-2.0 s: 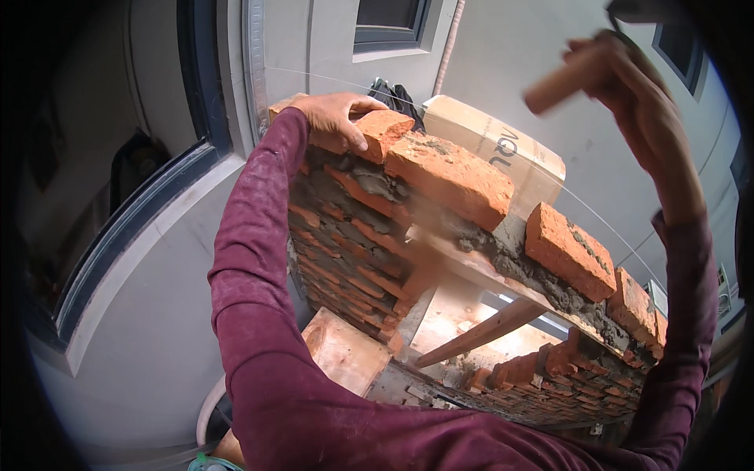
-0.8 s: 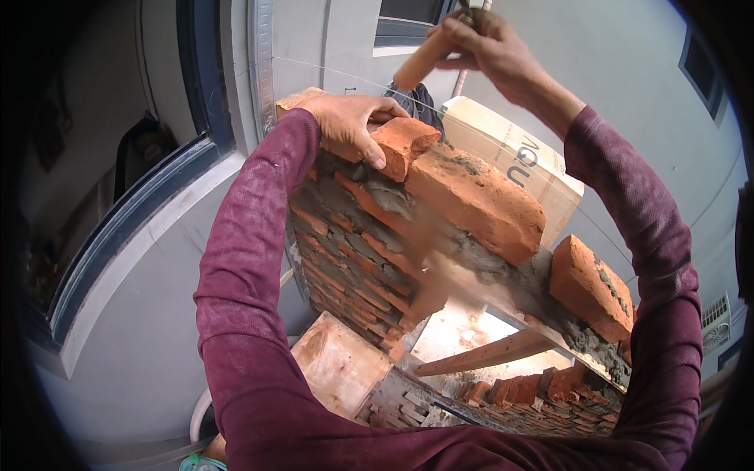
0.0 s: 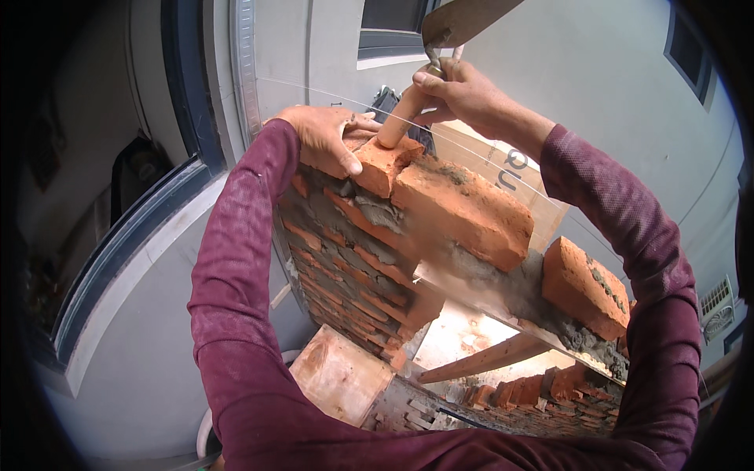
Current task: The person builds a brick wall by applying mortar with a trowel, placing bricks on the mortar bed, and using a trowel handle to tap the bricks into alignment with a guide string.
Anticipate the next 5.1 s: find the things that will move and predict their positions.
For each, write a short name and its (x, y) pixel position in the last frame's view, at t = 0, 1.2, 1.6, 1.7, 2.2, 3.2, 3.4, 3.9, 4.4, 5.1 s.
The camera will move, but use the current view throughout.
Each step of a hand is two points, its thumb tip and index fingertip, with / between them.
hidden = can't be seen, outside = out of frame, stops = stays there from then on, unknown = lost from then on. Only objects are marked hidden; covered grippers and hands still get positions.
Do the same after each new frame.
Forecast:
steel trowel with wooden handle: (432, 57) (392, 48) (397, 49) (395, 47) (404, 21) (407, 54) (406, 45) (428, 28) (427, 39) (416, 44)
left hand: (351, 179)/(384, 134) (376, 189)/(361, 153) (379, 191)/(363, 152) (377, 191)/(362, 152) (375, 192)/(360, 155) (393, 196)/(364, 156) unknown
right hand: (413, 68)/(414, 80) (381, 73)/(388, 72) (383, 70)/(392, 74) (384, 65)/(392, 69) (388, 39)/(392, 43) (396, 78)/(402, 82) (394, 53)/(397, 59) (415, 50)/(415, 54) (412, 53)/(415, 58) (401, 64)/(404, 67)

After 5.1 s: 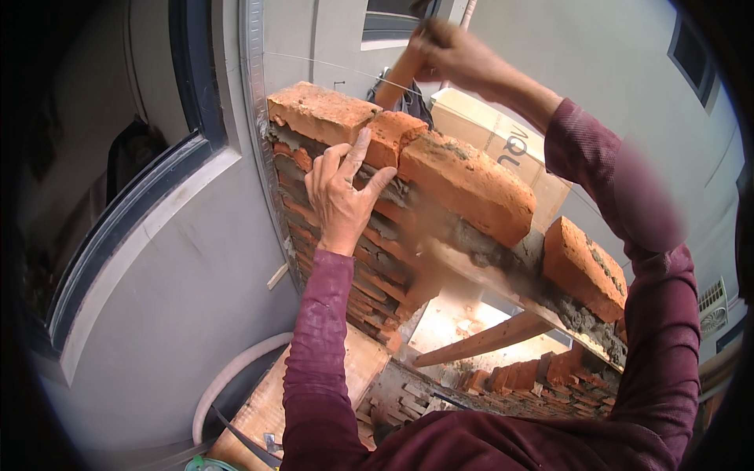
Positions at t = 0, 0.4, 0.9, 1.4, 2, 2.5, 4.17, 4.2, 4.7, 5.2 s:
steel trowel with wooden handle: (422, 26) (411, 44) (407, 29) (427, 14) (529, 392) (521, 462) (449, 7) (442, 9) (424, 42) (424, 62)
small cut piece of red brick: (392, 138) (388, 140) (382, 141) (386, 136) (376, 135) stops
left hand: (391, 172)/(366, 130) (362, 165)/(368, 134) (348, 169)/(362, 133) (354, 172)/(364, 132) (411, 368)/(413, 345) (412, 461)/(391, 452) (356, 147)/(369, 121) (352, 149)/(365, 123) (355, 148)/(367, 122) (369, 142)/(375, 116)
right hand: (407, 44)/(409, 48) (402, 42)/(409, 48) (396, 48)/(400, 54) (416, 23)/(419, 25) (711, 360)/(711, 339) outside (434, 17)/(436, 23) (423, 23)/(427, 29) (411, 54)/(415, 58) (455, 23)/(458, 34)

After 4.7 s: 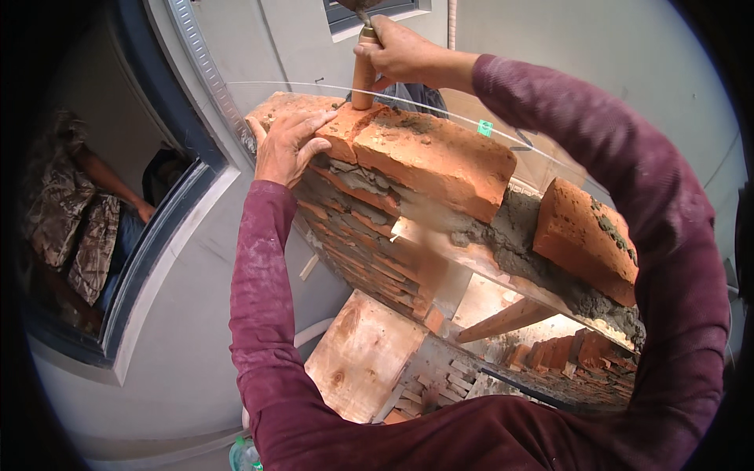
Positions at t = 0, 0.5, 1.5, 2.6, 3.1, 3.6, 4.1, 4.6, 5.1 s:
steel trowel with wooden handle: (366, 24) (350, 49) (431, 221) outside (505, 461) (536, 445) (507, 432) (502, 439) (497, 434)
left hand: (329, 144)/(335, 117) (340, 136)/(343, 108) (303, 121)/(333, 118) (472, 433)/(472, 425) (432, 465)/(424, 456) (436, 459)/(438, 436) (429, 463)/(430, 448) stops
right hand: (354, 41)/(366, 41) (360, 1)/(376, 8) (457, 318)/(461, 307) outside outside (527, 458)/(527, 456) (501, 446)/(505, 444) (488, 447)/(486, 449) (486, 443)/(487, 443)

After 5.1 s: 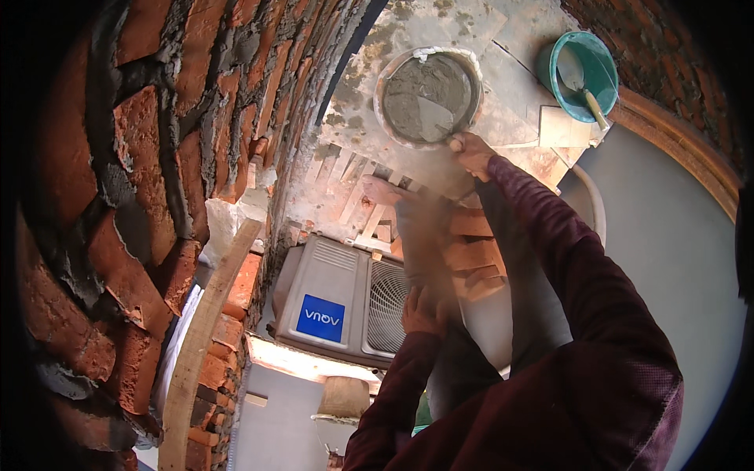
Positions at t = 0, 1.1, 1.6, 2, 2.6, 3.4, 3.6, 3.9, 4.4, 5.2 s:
steel trowel with wooden handle: (439, 127) hidden hidden hidden hidden hidden hidden hidden hidden (450, 76)
left hand: (444, 305)/(425, 288) (411, 296)/(401, 278) (264, 455)/(253, 440) outside outside outside outside outside outside (445, 307)/(424, 295)

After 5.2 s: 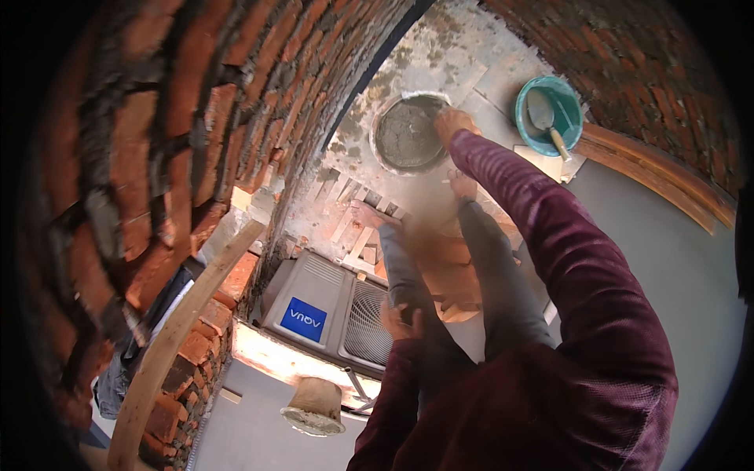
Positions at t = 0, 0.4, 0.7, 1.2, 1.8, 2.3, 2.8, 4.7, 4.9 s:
steel trowel with wooden handle: (431, 118) (417, 142) (440, 135) (420, 150) (490, 165) hidden hidden hidden hidden
left hand: (416, 312)/(398, 301) (428, 310)/(416, 300) (426, 308)/(416, 304) (418, 313)/(410, 304) (390, 295)/(370, 291) outside outside stops
right hand: (449, 133)/(448, 130) (434, 170)/(439, 164) (445, 165)/(449, 166) (428, 178)/(429, 170) (540, 215)/(532, 207) unknown

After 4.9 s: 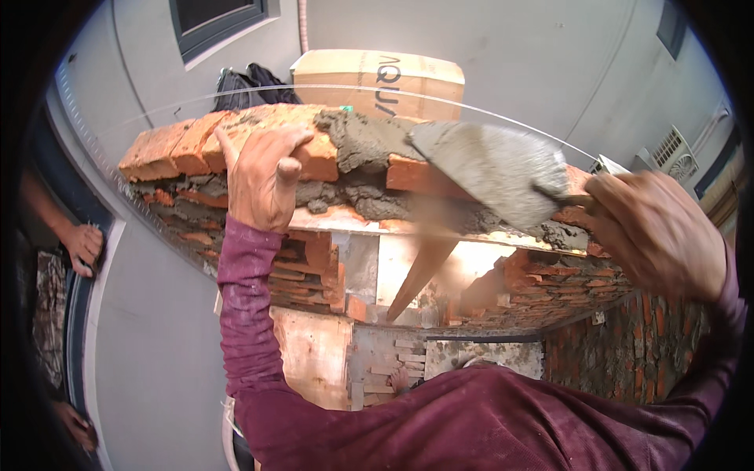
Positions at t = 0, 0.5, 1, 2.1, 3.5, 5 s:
steel trowel with wooden handle: (521, 184) (498, 185) (471, 185) (589, 345) (534, 389) (489, 380)
left hand: (300, 165)/(307, 136) (290, 160)/(312, 134) (291, 156)/(312, 135) (292, 175)/(282, 137) (491, 446)/(464, 442) (504, 457)/(493, 452)
right hand: (600, 222)/(601, 208) (584, 240)/(559, 194) (572, 238)/(546, 181) (613, 380)/(617, 373) (541, 402)/(537, 396) (494, 393)/(495, 394)

